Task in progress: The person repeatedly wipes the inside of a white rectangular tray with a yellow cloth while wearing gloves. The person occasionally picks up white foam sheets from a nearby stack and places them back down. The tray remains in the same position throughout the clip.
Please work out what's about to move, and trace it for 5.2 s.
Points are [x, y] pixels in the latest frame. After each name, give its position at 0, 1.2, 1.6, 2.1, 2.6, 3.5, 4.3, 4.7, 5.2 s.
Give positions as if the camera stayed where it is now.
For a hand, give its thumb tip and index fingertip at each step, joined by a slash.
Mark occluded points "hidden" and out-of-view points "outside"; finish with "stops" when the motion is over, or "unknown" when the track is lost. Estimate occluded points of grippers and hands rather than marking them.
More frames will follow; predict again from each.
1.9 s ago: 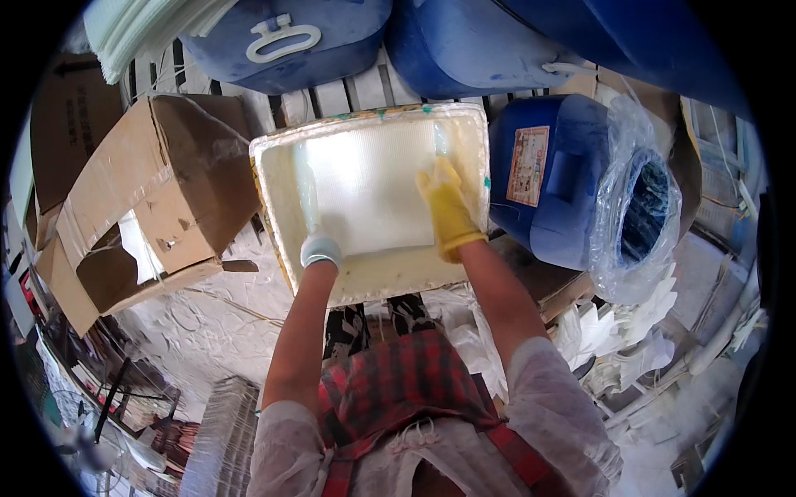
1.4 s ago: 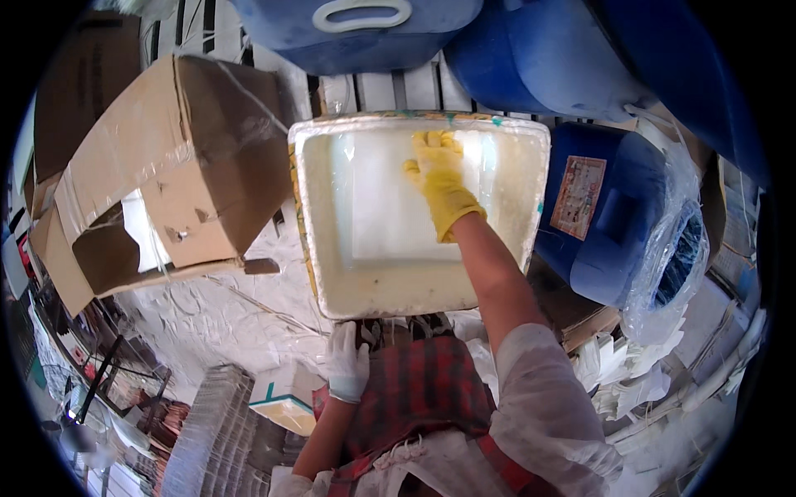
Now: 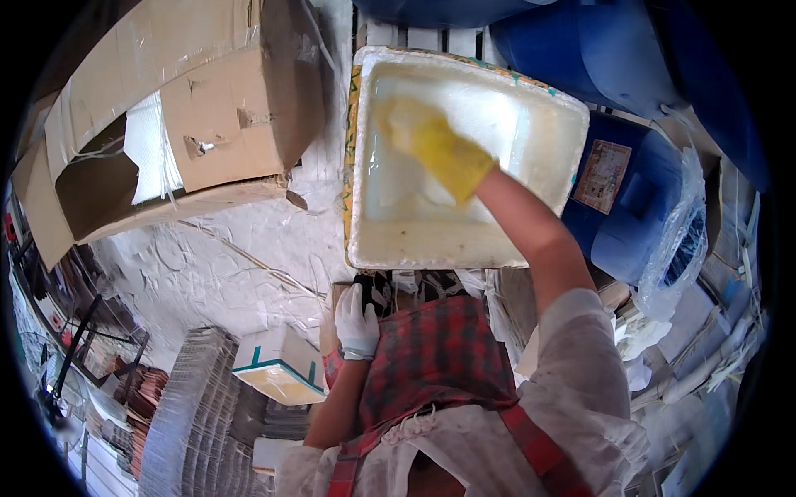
left hand: [368, 306]/[356, 285] [359, 302]/[351, 280] [347, 303]/[339, 281] [350, 302]/[342, 281] [354, 298]/[346, 278] stops
right hand: [394, 131]/[391, 127] [495, 133]/[523, 120] [487, 117]/[502, 118] [400, 144]/[402, 116] [486, 181]/[496, 166] [465, 197]/[468, 190] [441, 119]/[427, 111] [459, 205]/[456, 199] [439, 105]/[418, 109]

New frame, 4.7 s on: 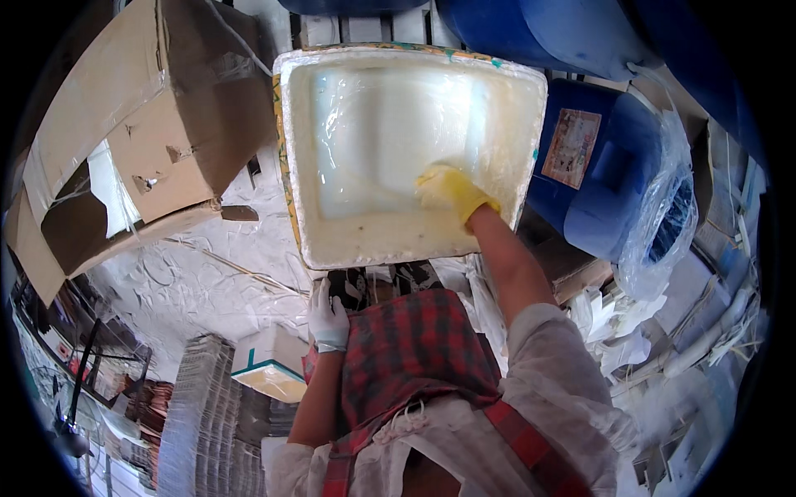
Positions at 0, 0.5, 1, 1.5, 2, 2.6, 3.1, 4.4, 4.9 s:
white ribbed square sheet: [398, 139] [398, 139] [398, 139] [398, 139] [398, 139] [404, 137] [404, 118] [396, 139] [396, 139]
right hand: [422, 191]/[419, 185] [380, 94]/[361, 100] [461, 91]/[466, 85] [446, 100]/[449, 98] [421, 105]/[423, 92] [424, 136]/[431, 123] [458, 136]/[457, 134] [364, 127]/[362, 99] [328, 96]/[330, 88]

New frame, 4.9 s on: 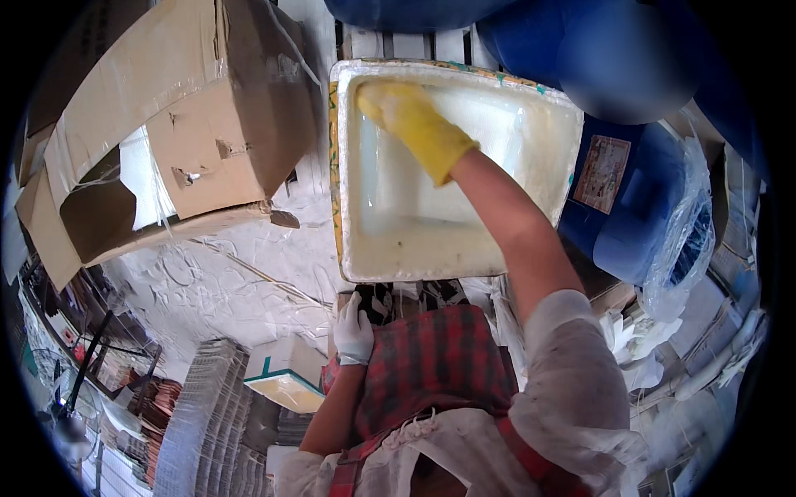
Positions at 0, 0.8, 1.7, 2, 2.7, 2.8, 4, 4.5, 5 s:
right hand: [375, 110]/[376, 102] [415, 123]/[420, 98] [471, 121]/[482, 111] [476, 169]/[493, 172] [380, 188]/[385, 184] [409, 209]/[410, 206] [471, 160]/[456, 153] [489, 192]/[476, 177] [499, 196]/[483, 188]

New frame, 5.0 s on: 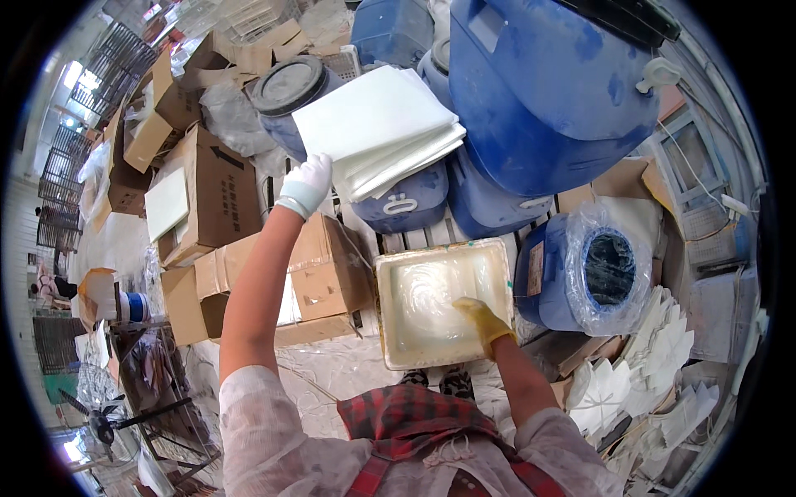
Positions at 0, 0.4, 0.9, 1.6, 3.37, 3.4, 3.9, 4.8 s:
white ribbed square sheet: [373, 113] [365, 129] [371, 122] [393, 280] [428, 324] [428, 323] [410, 336] [430, 330]
left hand: [322, 171]/[320, 165] [321, 185]/[316, 181] [356, 144]/[353, 140] [343, 358]/[346, 333] [412, 365]/[408, 358] [412, 367]/[407, 361] [400, 386]/[394, 385] [414, 363]/[411, 355]
right hand: [460, 307]/[453, 307] [459, 308]/[452, 304] [468, 307]/[463, 303] [466, 253]/[451, 260] [467, 279]/[478, 274] [468, 276]/[479, 272] [429, 285]/[428, 277] [480, 305]/[474, 301]

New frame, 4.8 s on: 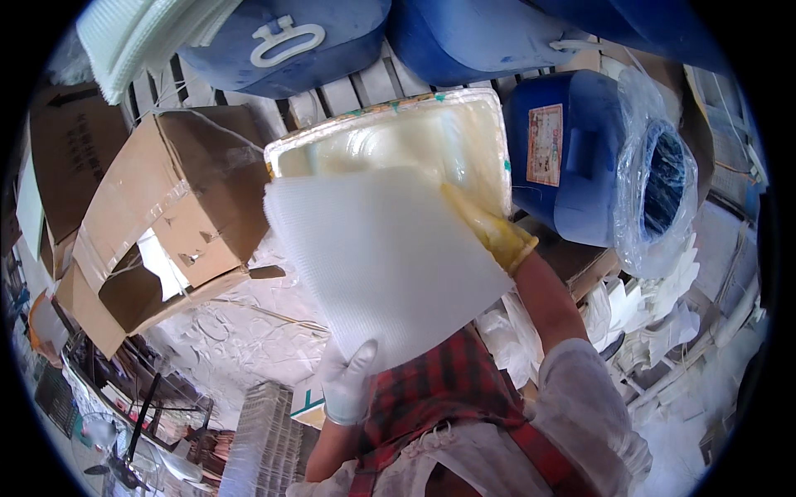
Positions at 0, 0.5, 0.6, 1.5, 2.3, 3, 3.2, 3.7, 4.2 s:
white ribbed square sheet: [386, 258] [414, 231] [407, 225] [388, 190] [384, 183] stops
left hand: [372, 345]/[364, 319] [373, 286]/[369, 272] [371, 277]/[367, 264] [353, 233]/[354, 233] [371, 301]/[356, 287] [372, 334]/[346, 321] [371, 333]/[347, 320] [366, 338]/[346, 326] [354, 343]/[335, 330]
right hand: [455, 192]/[443, 184] [473, 170]/[447, 174] [468, 185]/[451, 185] [439, 162]/[435, 163] [418, 176]/[425, 151] [357, 209]/[346, 197] [366, 227]/[353, 217] [326, 177]/[323, 172] [384, 159]/[381, 141]

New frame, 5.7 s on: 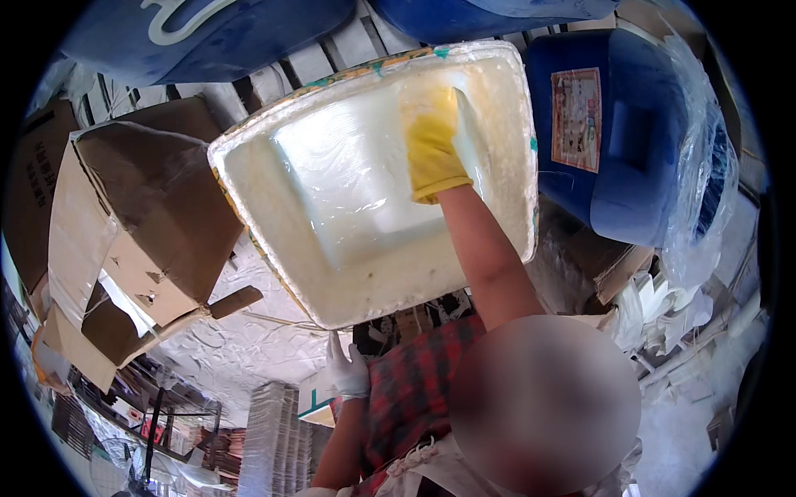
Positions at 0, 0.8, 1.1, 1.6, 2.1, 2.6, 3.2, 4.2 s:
left hand: [350, 348]/[330, 331] [355, 346]/[336, 329] [355, 345]/[336, 328] [362, 339]/[344, 322] [357, 342]/[339, 325] [361, 343]/[345, 327] stops
right hand: [422, 94]/[426, 93] [358, 128]/[363, 107] [305, 160]/[297, 150] [405, 179]/[404, 149] [449, 147]/[462, 142] [407, 193]/[407, 186] [484, 207]/[472, 194] [383, 124]/[365, 124]

